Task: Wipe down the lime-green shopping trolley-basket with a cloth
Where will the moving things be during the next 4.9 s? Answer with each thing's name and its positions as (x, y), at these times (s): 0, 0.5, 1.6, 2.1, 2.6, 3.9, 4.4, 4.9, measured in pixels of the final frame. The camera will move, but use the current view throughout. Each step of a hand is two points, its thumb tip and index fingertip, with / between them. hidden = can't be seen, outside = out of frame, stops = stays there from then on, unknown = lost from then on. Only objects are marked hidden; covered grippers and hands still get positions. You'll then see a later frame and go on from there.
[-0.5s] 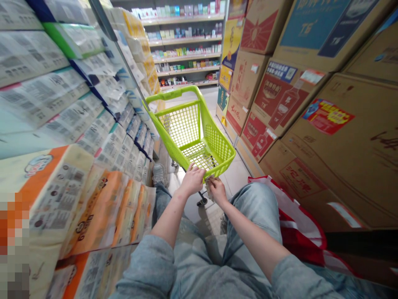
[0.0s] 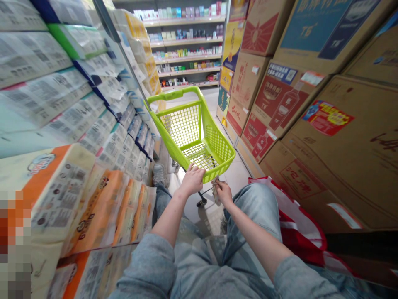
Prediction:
lime-green shopping trolley: (192, 140) (192, 139) (192, 142) (190, 143) (187, 145) (183, 144) stops
small greyish cloth: (216, 190) (220, 183) (236, 155) (237, 154) (235, 169) (221, 168) (233, 164) (223, 166)
left hand: (200, 180)/(205, 177) (200, 180)/(205, 176) (215, 186)/(219, 174) (214, 174)/(216, 173) (218, 173)/(220, 172) (207, 165)/(207, 163) (211, 165)/(211, 164) (211, 165)/(211, 164)
right hand: (217, 184)/(213, 181) (223, 178)/(219, 174) (236, 154)/(233, 153) (240, 156)/(239, 152) (237, 163)/(234, 170) (225, 176)/(218, 166) (238, 169)/(235, 160) (233, 177)/(225, 164)

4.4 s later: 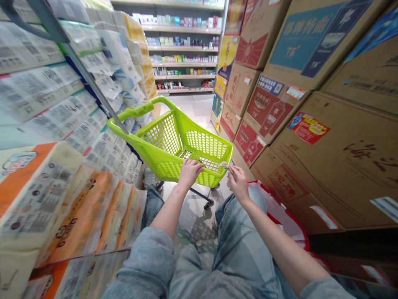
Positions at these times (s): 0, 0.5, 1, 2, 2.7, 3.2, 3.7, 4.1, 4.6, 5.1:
small greyish cloth: (225, 167) (216, 169) (218, 171) (215, 171) (216, 165) (220, 162) (222, 160) (225, 163) (232, 161) (232, 167)
left hand: (204, 168)/(204, 167) (204, 168)/(204, 167) (204, 168)/(204, 168) (205, 167)/(205, 166) (201, 165)/(203, 158) (196, 159)/(196, 161) (197, 160)/(197, 161) (201, 159)/(199, 161) (207, 160)/(208, 159) (207, 161)/(208, 159)
right hand: (230, 172)/(227, 164) (225, 180)/(217, 167) (221, 169)/(219, 169) (212, 173)/(214, 172) (214, 166)/(215, 169) (218, 161)/(219, 165) (202, 158)/(203, 161) (225, 161)/(223, 158) (237, 155)/(240, 150) (236, 167)/(232, 166)

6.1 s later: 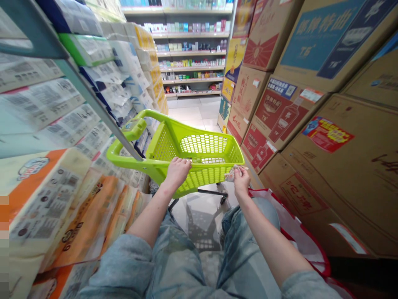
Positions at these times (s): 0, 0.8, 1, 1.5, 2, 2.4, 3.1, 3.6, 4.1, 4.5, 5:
small greyish cloth: (232, 174) (202, 179) (217, 179) (214, 183) (213, 179) (213, 178) (207, 181) (207, 186) (209, 180) (207, 185) (208, 186)
right hand: (236, 168)/(236, 166) (205, 176)/(203, 169) (222, 174)/(223, 169) (215, 179)/(215, 174) (215, 178)/(213, 169) (214, 179)/(209, 172) (209, 178)/(207, 174) (208, 183)/(204, 179) (211, 177)/(208, 171) (208, 180)/(204, 175) (210, 180)/(206, 175)

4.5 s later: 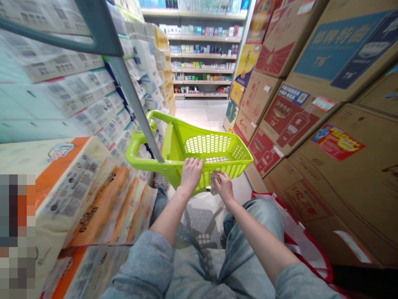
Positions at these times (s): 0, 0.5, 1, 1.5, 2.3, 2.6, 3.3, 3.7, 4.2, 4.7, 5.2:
small greyish cloth: (215, 183) (216, 183) (210, 160) (236, 160) (216, 160) (196, 159) (227, 164) (201, 166) (235, 161) (220, 165) (212, 162)
left hand: (201, 166)/(202, 163) (201, 167)/(203, 164) (201, 166)/(202, 165) (201, 167)/(204, 161) (190, 167)/(187, 167) (191, 167)/(186, 167) (194, 167)/(190, 167) (198, 165)/(194, 167) (194, 166)/(192, 167) (193, 166)/(193, 166) (186, 166)/(189, 162)
right hand: (216, 178)/(212, 173) (219, 179)/(215, 173) (213, 167)/(208, 158) (238, 164)/(234, 159) (217, 164)/(211, 158) (200, 168)/(193, 158) (230, 161)/(231, 160) (202, 171)/(200, 168) (236, 163)/(232, 160) (221, 165)/(218, 164) (213, 164)/(208, 162)

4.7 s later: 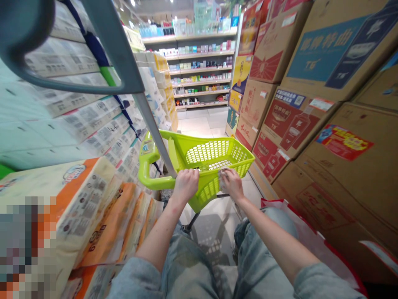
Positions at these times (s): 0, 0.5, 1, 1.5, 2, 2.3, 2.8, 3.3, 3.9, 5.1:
small greyish cloth: (223, 174) (214, 172) (216, 173) (195, 186) (223, 175) (210, 181) (208, 177) (204, 165) (212, 166) (214, 177)
left hand: (195, 178)/(196, 178) (187, 179)/(190, 175) (175, 171)/(172, 163) (179, 169)/(173, 158) (180, 171)/(178, 162) (184, 170)/(181, 161) (187, 169)/(183, 158) (187, 172)/(186, 156) (185, 169)/(181, 177) (200, 174)/(187, 175)
right hand: (224, 174)/(221, 173) (215, 174)/(210, 173) (216, 173)/(210, 170) (197, 179)/(191, 176) (227, 171)/(228, 170) (212, 182)/(210, 176) (211, 172)/(210, 171) (205, 164)/(203, 159) (214, 158)/(210, 161) (222, 176)/(218, 170)

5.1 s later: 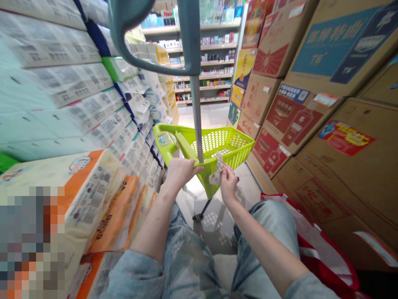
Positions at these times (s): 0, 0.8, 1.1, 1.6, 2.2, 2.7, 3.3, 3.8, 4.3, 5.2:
lime-green shopping trolley: (205, 150) (205, 150) (205, 150) (205, 150) (205, 150) (205, 152) (206, 150) (208, 148) (212, 150) (214, 151)
small greyish cloth: (217, 170) (207, 183) (210, 188) (217, 179) (215, 174) (213, 190) (220, 179) (221, 175) (219, 180) (216, 169)
left hand: (204, 167)/(190, 168) (208, 167)/(194, 168) (210, 168)/(197, 168) (213, 169)/(200, 170) (211, 169)/(200, 169) (216, 169)/(204, 169) (214, 169)/(209, 167) (214, 168)/(211, 164) (215, 168)/(211, 163) (212, 170)/(209, 153)
right hand: (225, 169)/(220, 164) (204, 181)/(216, 172) (211, 183)/(216, 178) (216, 176)/(221, 174) (210, 175)/(216, 175) (212, 186)/(220, 185) (215, 178)/(221, 179) (216, 175)/(222, 176) (217, 177)/(222, 176) (219, 157)/(215, 163)

